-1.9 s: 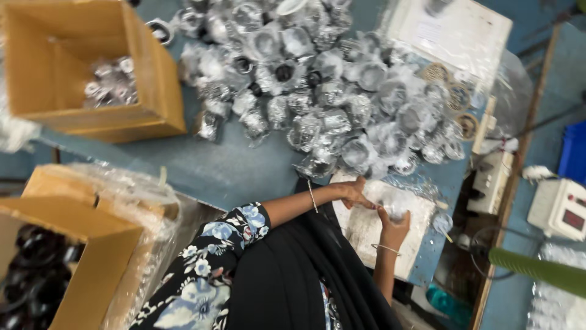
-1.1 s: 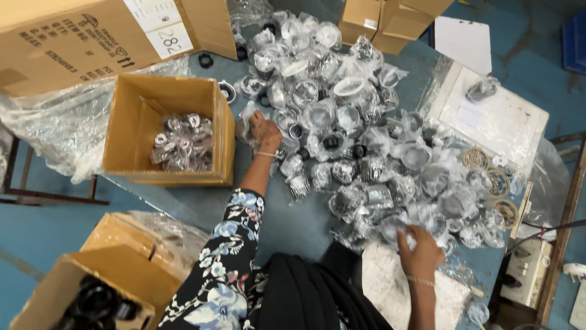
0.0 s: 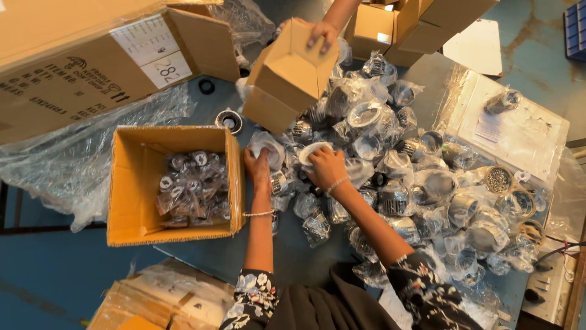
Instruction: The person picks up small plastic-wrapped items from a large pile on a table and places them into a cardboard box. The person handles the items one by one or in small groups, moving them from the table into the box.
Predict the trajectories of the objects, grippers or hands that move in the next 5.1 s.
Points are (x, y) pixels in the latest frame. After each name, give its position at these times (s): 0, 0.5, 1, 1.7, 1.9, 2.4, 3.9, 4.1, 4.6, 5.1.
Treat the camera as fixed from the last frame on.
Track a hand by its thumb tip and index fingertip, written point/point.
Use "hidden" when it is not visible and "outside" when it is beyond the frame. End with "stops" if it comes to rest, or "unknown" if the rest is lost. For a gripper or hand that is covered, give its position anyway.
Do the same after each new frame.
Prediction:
plastic-wrapped shiny reflector: (266, 148) (271, 145) (356, 192) (394, 301) (409, 298) (393, 286) (458, 311) stops
white-rimmed round light fitting: (314, 153) (322, 195) (309, 183) (309, 183) (309, 183) (309, 183) (309, 183) (315, 197) (354, 240) (430, 275)
white-rimmed round light fitting: hidden hidden hidden (314, 169) (314, 169) (314, 169) (314, 169) (314, 169) (316, 157) (415, 260)
left hand: (265, 147)/(256, 144) (270, 146)/(269, 141) (348, 191)/(351, 190) (379, 302)/(378, 303) (394, 280)/(390, 286) (389, 284)/(394, 285) outside (335, 231)/(333, 225) (324, 167)/(314, 163) (425, 289)/(420, 267)
right hand: (304, 171)/(309, 159) (320, 217)/(317, 206) (358, 194)/(354, 188) (411, 296)/(404, 290) (415, 294)/(418, 291) (393, 287)/(391, 280) (353, 244)/(354, 235) (310, 215)/(309, 203) (370, 237)/(360, 228) (435, 288)/(427, 271)

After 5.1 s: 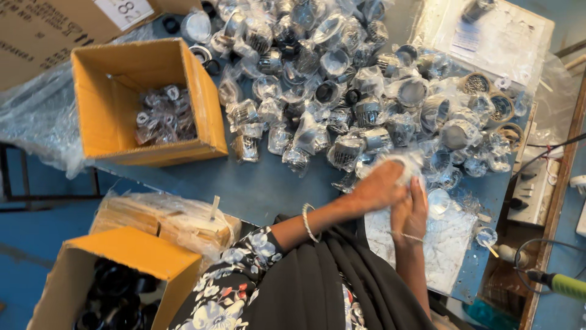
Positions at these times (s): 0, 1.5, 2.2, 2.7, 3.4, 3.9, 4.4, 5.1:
black plastic ring: (326, 93) (326, 93) (315, 84) (244, 119) outside hidden hidden hidden
black plastic ring: (352, 96) (352, 96) (345, 95) (265, 104) (90, 302) hidden hidden hidden
left hand: (407, 192)/(402, 175) (263, 112)/(253, 96) (319, 84)/(318, 80) (260, 104)/(270, 86) (85, 289)/(31, 304) (158, 255)/(137, 240) (284, 91)/(265, 76) (257, 87)/(256, 91)
right hand: (414, 185)/(407, 173) (286, 113)/(283, 103) (348, 97)/(350, 86) (281, 117)/(274, 97) (131, 257)/(84, 274) (238, 80)/(238, 78) (272, 139)/(269, 115) (285, 73)/(285, 72)

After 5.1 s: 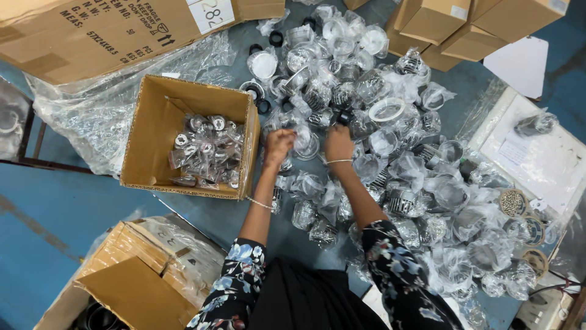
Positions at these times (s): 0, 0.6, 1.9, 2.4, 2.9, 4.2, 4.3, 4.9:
small bagged metal part: (291, 124) (286, 117) (287, 124) (190, 134) (183, 127) hidden hidden hidden
plastic-wrapped round white part: hidden hidden (337, 144) (297, 132) (205, 131) outside outside (450, 318)
left hand: (296, 130)/(294, 133) (290, 126)/(283, 123) (289, 93)/(308, 93) (187, 122)/(182, 123) (196, 123)/(189, 109) (332, 162)/(327, 145) (330, 167)/(325, 156) (301, 142)/(291, 137)
right hand: (328, 128)/(328, 127) (340, 144)/(339, 132) (335, 150)/(341, 142) (314, 124)/(306, 122) (215, 135)/(226, 110) outside outside (433, 320)/(443, 321)

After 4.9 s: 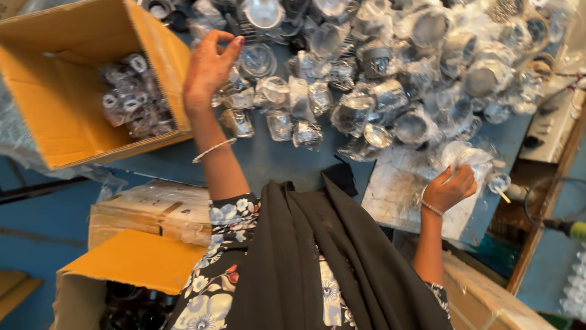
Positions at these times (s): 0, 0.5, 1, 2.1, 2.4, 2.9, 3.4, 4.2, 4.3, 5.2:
clear round lens: (257, 60) (265, 58) outside (352, 75) (403, 158) (398, 185) stops
plastic-wrapped shiny reflector: (263, 11) (263, 11) (259, 9) (453, 156) stops
wrapped white-rimmed light fitting: hidden hidden hidden hidden hidden hidden outside (282, 45) (297, 40) (391, 155)
left hand: (240, 41)/(230, 42) (274, 55)/(254, 44) (230, 6)/(212, 4) (334, 43)/(329, 36) (397, 158)/(388, 142) (356, 90)/(351, 88) (261, 9)/outside (285, 30)/(285, 34) (294, 20)/(299, 20) (369, 86)/(363, 86)
right hand: (444, 170)/(454, 167) (424, 117)/(430, 111) (249, 47)/(255, 36) (435, 158)/(439, 151) (434, 161)/(439, 153) (389, 120)/(388, 112) outside (301, 81)/(300, 46) (314, 52)/(310, 30) (406, 156)/(400, 137)

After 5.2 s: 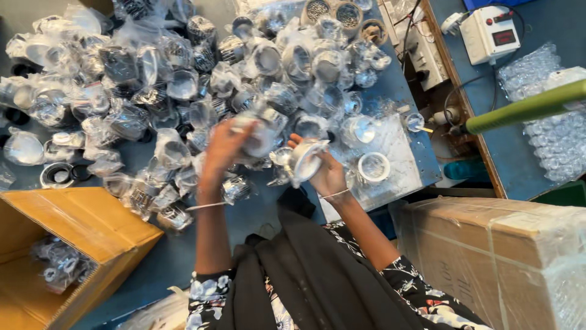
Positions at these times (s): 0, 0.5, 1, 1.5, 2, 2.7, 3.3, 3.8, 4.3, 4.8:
wrapped white-rimmed light fitting: (307, 160) (412, 150) (401, 152) (397, 157) stops
bunch of small bagged metal parts: hidden hidden hidden hidden (78, 144) (108, 152) (157, 154) (124, 131) (229, 147) (263, 161)
left hand: (253, 123)/(255, 124) (308, 157)/(309, 152) (181, 152)/(180, 148) (65, 121)/(35, 127) (90, 133)/(68, 134) (90, 140)/(95, 152) (170, 145)/(151, 132) (88, 139)/(68, 144) (100, 49)/(106, 50) (77, 54)/(66, 51)
right hand: (320, 153)/(307, 142) (419, 141)/(410, 132) (400, 132)/(404, 128) (385, 139)/(399, 127) (171, 113)/(165, 109) (133, 114)/(96, 83) (107, 95)/(84, 95) (138, 135)/(127, 124) (221, 141)/(218, 139) (258, 155)/(252, 155)

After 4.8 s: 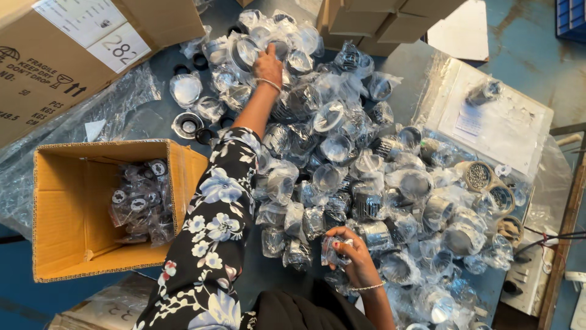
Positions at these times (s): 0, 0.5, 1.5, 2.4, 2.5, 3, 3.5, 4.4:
open yellow-brown cardboard box of wrapped parts: (114, 209) (114, 209) (114, 209) (114, 209) (114, 209) (128, 183) (80, 185) (91, 200)
bunch of small bagged metal parts: (335, 251) (331, 179) (311, 184) (66, 174) (83, 167) hidden hidden hidden
left hand: (278, 52)/(272, 44) (262, 54)/(264, 56) (295, 182)/(302, 168) (0, 207)/(12, 177) outside/(15, 169) (189, 164)/(185, 157) (144, 191)/(132, 174) (206, 118)/(196, 117)
right hand: (336, 243)/(329, 235) (321, 183)/(327, 180) (327, 178)/(325, 174) (302, 206)/(299, 190) (310, 200)/(308, 189) (242, 215)/(239, 188) (237, 192)/(230, 178) (212, 126)/(215, 121)

